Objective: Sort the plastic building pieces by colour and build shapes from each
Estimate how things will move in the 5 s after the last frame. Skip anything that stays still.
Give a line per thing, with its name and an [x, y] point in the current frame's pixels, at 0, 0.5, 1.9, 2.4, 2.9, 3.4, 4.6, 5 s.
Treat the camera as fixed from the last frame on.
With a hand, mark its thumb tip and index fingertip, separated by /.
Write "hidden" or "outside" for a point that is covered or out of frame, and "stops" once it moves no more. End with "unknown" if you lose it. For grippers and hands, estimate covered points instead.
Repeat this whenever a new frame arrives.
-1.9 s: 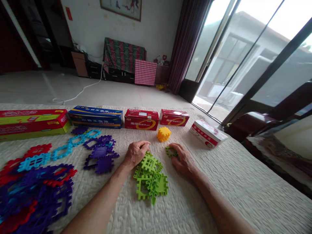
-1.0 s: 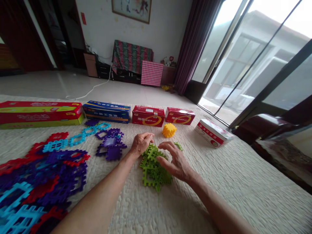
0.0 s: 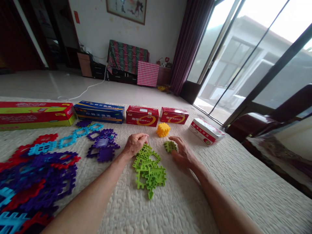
green square piece with opening: [153, 158] [153, 158] [164, 147] [160, 155] [171, 144] [170, 145] [173, 145] hidden
green square lattice piece: hidden hidden hidden hidden hidden hidden [150, 145] [157, 155]
right hand: [174, 151]/[168, 139] [168, 150]/[167, 142] [166, 149]/[165, 149] [167, 161]/[156, 153] [178, 149]/[169, 139] [170, 150]/[166, 140] [155, 150]/[153, 145] [166, 159]/[158, 152]

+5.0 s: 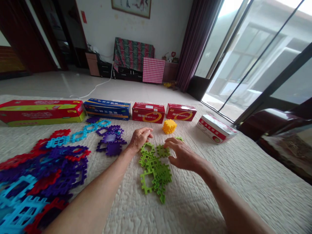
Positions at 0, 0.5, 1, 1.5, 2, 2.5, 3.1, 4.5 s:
green square lattice piece: [163, 151] [173, 142] [178, 141] [178, 141] [178, 141] hidden hidden hidden
green square frame piece: hidden hidden hidden hidden [153, 151] [163, 145] [163, 151] [178, 140]
left hand: [151, 130]/[153, 131] [152, 130]/[154, 131] [153, 131]/[154, 132] [145, 127]/[148, 126] stops
right hand: [173, 155]/[164, 149] [178, 149]/[169, 140] [185, 144]/[176, 136] [157, 150]/[154, 145] [155, 146]/[152, 146] [167, 141]/[165, 145] [167, 155]/[159, 147] [157, 143]/[154, 144]

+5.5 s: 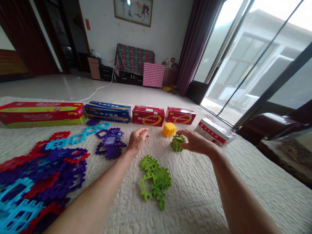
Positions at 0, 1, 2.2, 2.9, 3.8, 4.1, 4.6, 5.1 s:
green square grid piece: [153, 169] [154, 166] [175, 139] [179, 140] [179, 140] [179, 140] [179, 140] hidden
green square lattice piece: [148, 162] [148, 162] [148, 162] [148, 162] [155, 152] [161, 146] [189, 134] [180, 140]
right hand: [184, 144]/[175, 134] [160, 162]/[159, 160] [177, 144]/[169, 136] [161, 157]/[148, 151] [155, 158]/[152, 148] [163, 153]/[157, 142] [189, 138]/[186, 130] [190, 141]/[184, 131]

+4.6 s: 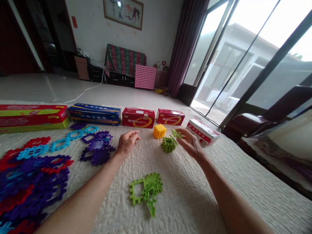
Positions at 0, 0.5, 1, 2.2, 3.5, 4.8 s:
green square lattice piece: [177, 135] [169, 141] [169, 141] [178, 134] [170, 141] [168, 141]
right hand: [177, 139]/[175, 131] [178, 141]/[172, 132] [177, 145]/[171, 139] [180, 140]/[176, 132] [173, 148]/[166, 136] [173, 156]/[166, 150]

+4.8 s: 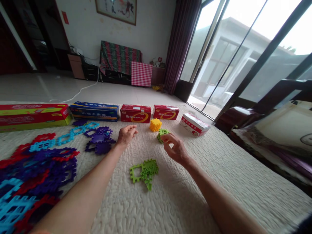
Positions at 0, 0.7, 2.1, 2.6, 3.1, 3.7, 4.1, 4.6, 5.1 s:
solid green square piece: [151, 166] [151, 166] [151, 166] [151, 166] [150, 170] [146, 164] [147, 162] [152, 157] [152, 159]
green square frame piece: [137, 172] [137, 172] [137, 172] [137, 172] [137, 172] [132, 171] [132, 168] [138, 173] [138, 173]
green triangular piece: [148, 183] [148, 183] [148, 183] [148, 183] [145, 179] [142, 175] [141, 170] [138, 157] [138, 157]
left hand: [136, 129]/[137, 127] [139, 139]/[142, 136] [153, 136]/[157, 131] [135, 145]/[140, 142] [137, 144]/[141, 142] [135, 142]/[140, 139] stops
right hand: [167, 144]/[161, 139] [175, 143]/[173, 137] [170, 142]/[172, 131] [170, 153]/[166, 145] [154, 186]/[145, 165] [148, 169]/[141, 153] [151, 171]/[144, 157] [155, 153]/[153, 147] [150, 166]/[146, 155]

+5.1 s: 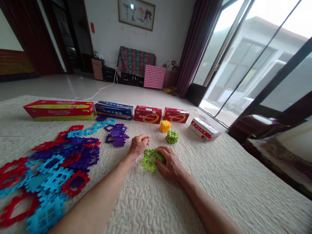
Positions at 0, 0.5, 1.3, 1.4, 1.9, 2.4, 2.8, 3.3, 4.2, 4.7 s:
solid green square piece: [160, 157] [163, 155] [175, 130] [175, 131] [172, 133] [172, 133] [172, 133] [172, 133] hidden hidden
green square frame piece: [149, 164] [149, 164] [149, 164] [149, 164] [149, 164] [148, 165] [147, 155] [155, 157] [172, 133] [172, 133]
right hand: [159, 162]/[156, 152] [161, 159]/[160, 148] [175, 133]/[173, 127] [175, 134]/[173, 129] [175, 133]/[173, 129] [150, 173]/[147, 161] [150, 158]/[147, 161] [156, 160]/[152, 149] [178, 135]/[175, 126] [146, 163]/[144, 154]

